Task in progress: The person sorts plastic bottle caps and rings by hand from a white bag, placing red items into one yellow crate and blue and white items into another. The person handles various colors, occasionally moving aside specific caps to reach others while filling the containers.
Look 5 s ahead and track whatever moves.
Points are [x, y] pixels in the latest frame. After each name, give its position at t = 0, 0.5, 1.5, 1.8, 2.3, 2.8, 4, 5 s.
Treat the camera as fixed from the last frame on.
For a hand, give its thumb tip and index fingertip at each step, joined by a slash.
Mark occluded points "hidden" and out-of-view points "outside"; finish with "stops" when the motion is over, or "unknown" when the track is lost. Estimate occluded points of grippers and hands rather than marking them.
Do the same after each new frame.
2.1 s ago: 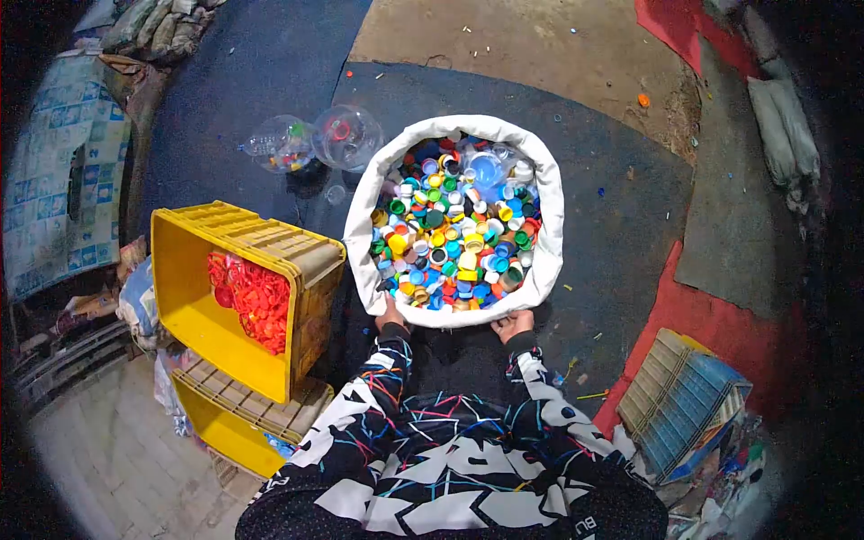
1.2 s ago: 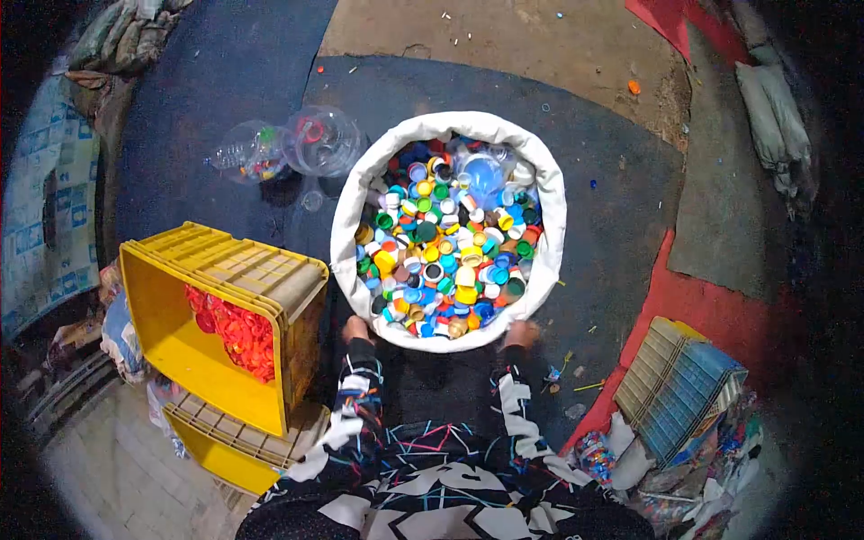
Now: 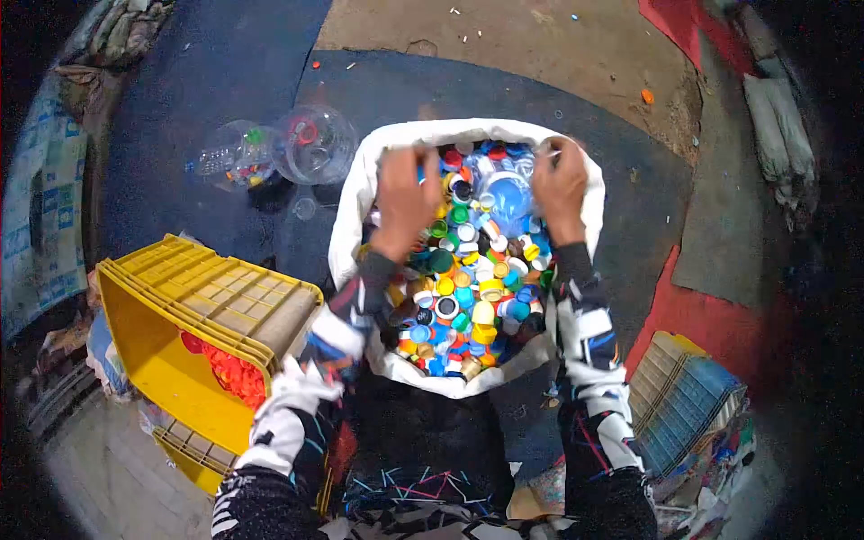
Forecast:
left hand: [429, 159]/[418, 152] [410, 266]/[362, 262] [395, 327]/[375, 328] [386, 307]/[360, 309] [365, 287]/[358, 296] [371, 279]/[354, 288] [423, 293]/[406, 276] [391, 323]/[396, 323]
right hand: [542, 150]/[550, 142] [413, 173]/[435, 158] [525, 295]/[542, 282] [562, 273]/[582, 275] [567, 267]/[579, 261] [575, 235]/[580, 239] [487, 286]/[507, 258] [548, 277]/[540, 278]

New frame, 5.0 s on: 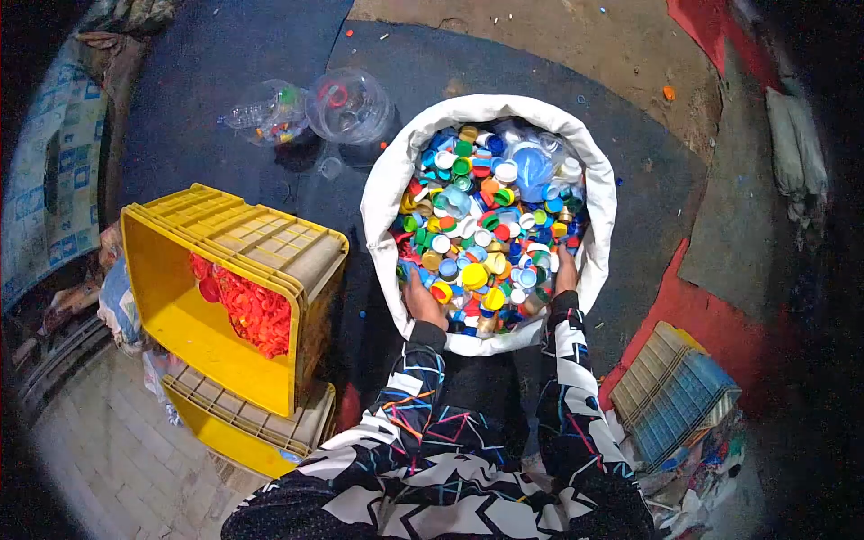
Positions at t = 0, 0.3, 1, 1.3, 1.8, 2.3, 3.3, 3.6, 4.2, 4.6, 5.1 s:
red plastic handle with ring: hidden hidden hidden hidden hidden hidden [435, 227] [451, 221] [446, 213] [421, 226] [534, 223]
bunch of red plastic ring handles: hidden hidden hidden hidden hidden hidden [523, 217] [523, 217] [522, 225] [512, 276] [538, 290]
white plastic piece: hidden hidden hidden hidden hidden [437, 297] [496, 231] [496, 231] [496, 231] [496, 231] [511, 213]
left hand: [413, 273]/[417, 275] [450, 259]/[439, 261] [403, 242]/[394, 246] [401, 227]/[403, 234] [453, 245]/[438, 245] [477, 281]/[461, 274] [452, 251]/[441, 246] [462, 249]/[455, 242] [430, 231]/[408, 224] [402, 238]/[397, 245] [516, 214]/[501, 205]
right hand: [561, 245]/[554, 246] [565, 247]/[552, 243] [543, 236]/[566, 230] [539, 235]/[563, 230] [531, 239]/[558, 232] [544, 253]/[557, 243] [534, 243]/[544, 228] [545, 244]/[557, 226] [536, 221]/[551, 211] [539, 263]/[543, 252] [577, 293]/[580, 283]

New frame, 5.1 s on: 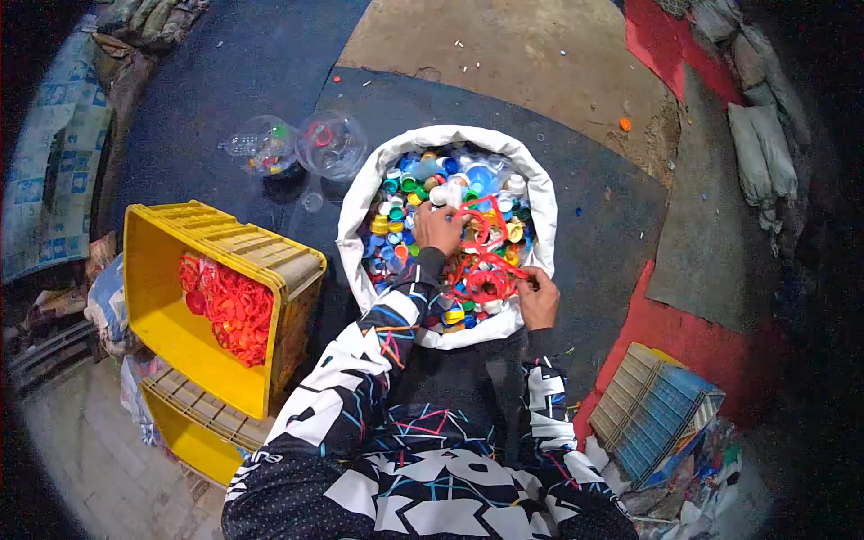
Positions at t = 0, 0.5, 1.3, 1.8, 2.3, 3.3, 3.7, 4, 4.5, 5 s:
red plastic handle with ring: [481, 225] [490, 220] [454, 200] [394, 278] [319, 311] hidden hidden hidden hidden hidden
bunch of red plastic ring handles: [486, 279] [486, 280] [482, 279] [476, 276] [431, 263] hidden hidden hidden hidden hidden
handful of dark blue bottle caps: hidden hidden hidden hidden hidden hidden hidden hidden [396, 266] [363, 298]
left hand: [465, 218]/[453, 213] [477, 217]/[467, 211] [429, 217]/[424, 220] [388, 292]/[391, 292] [315, 331]/[321, 336] [219, 362]/[223, 360] [290, 322]/[291, 319] [389, 277]/[378, 266] [405, 270]/[389, 258] [376, 293]/[374, 292]
right hand: [522, 281]/[525, 272] [518, 281]/[518, 272] [519, 276]/[521, 266] [505, 273]/[507, 263] [456, 269]/[457, 253] [389, 316]/[393, 310] [389, 320]/[391, 312] [414, 315]/[414, 305] [423, 268]/[422, 255] [398, 241]/[398, 221]

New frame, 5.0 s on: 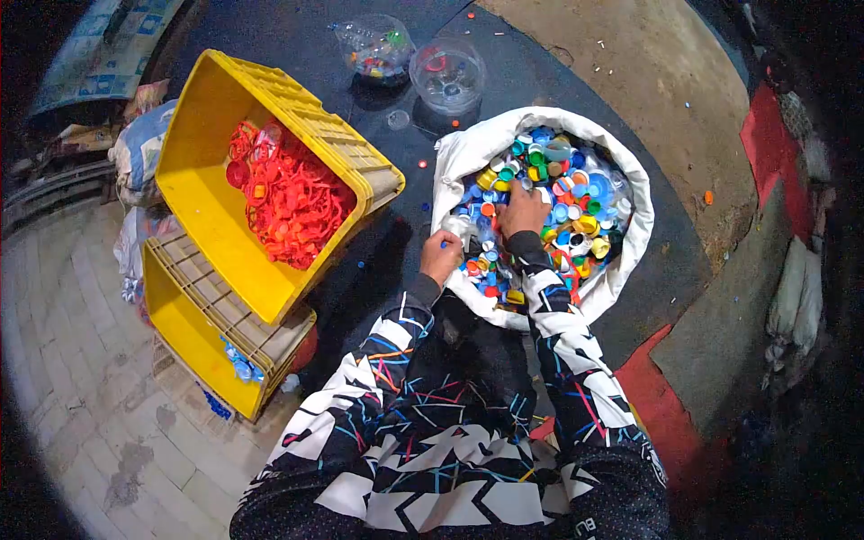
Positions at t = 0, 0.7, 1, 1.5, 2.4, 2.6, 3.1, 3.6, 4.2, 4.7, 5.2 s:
handful of dark blue bottle caps: [445, 244] hidden hidden hidden hidden hidden hidden hidden hidden [244, 426] [212, 437]
handful of dark blue bottle caps: hidden hidden hidden hidden hidden [581, 268] hidden hidden hidden [247, 417] [210, 428]
left hand: [461, 246]/[458, 243] [509, 233]/[500, 230] [500, 239]/[489, 237] [482, 231]/[477, 228] [523, 316]/[519, 313] [524, 312]/[520, 311] [532, 311]/[526, 308] [499, 272]/[504, 264] [356, 330]/[376, 340] [235, 421]/[238, 418] [215, 439]/[211, 435]
right hand: [506, 206]/[516, 187] [570, 250]/[570, 252] [569, 228]/[572, 228] [548, 273]/[553, 259] [548, 269]/[559, 259] [572, 270]/[588, 263] [591, 292]/[599, 288] [576, 282]/[574, 271] [387, 336]/[384, 323] [240, 416]/[240, 409] [214, 433]/[213, 429]

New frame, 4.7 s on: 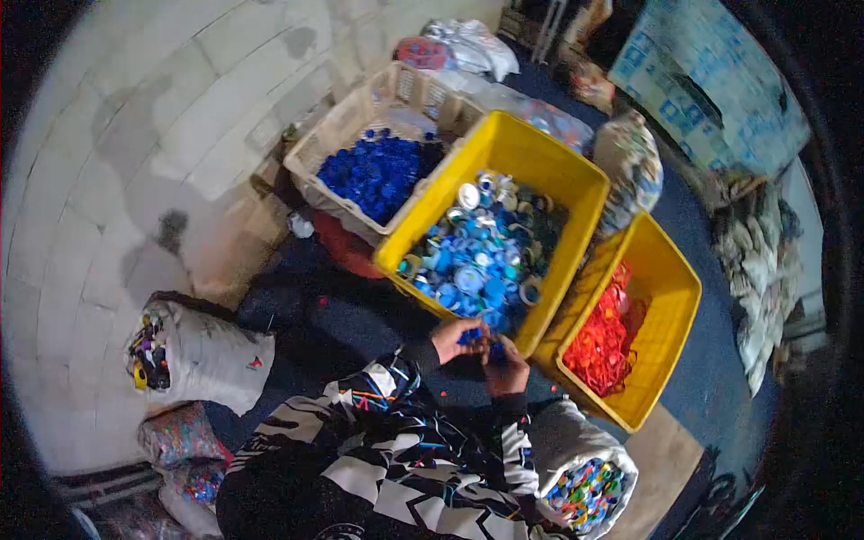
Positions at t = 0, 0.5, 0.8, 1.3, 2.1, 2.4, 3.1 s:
handful of dark blue bottle caps: [471, 336] [373, 207] hidden hidden hidden hidden hidden
handful of dark blue bottle caps: [497, 352] [407, 222] hidden hidden hidden hidden hidden
left hand: [478, 322]/[485, 330] [371, 214]/[375, 205] [343, 168]/[346, 168] [485, 262]/[497, 273] [598, 482]/[595, 483] [605, 486]/[602, 486] [598, 465]/[602, 462]
right hand: [508, 350]/[501, 338] [397, 226]/[400, 224] [388, 193]/[391, 192] [504, 408]/[510, 403] [576, 490]/[584, 488] [578, 490]/[587, 486] [580, 521]/[576, 522]

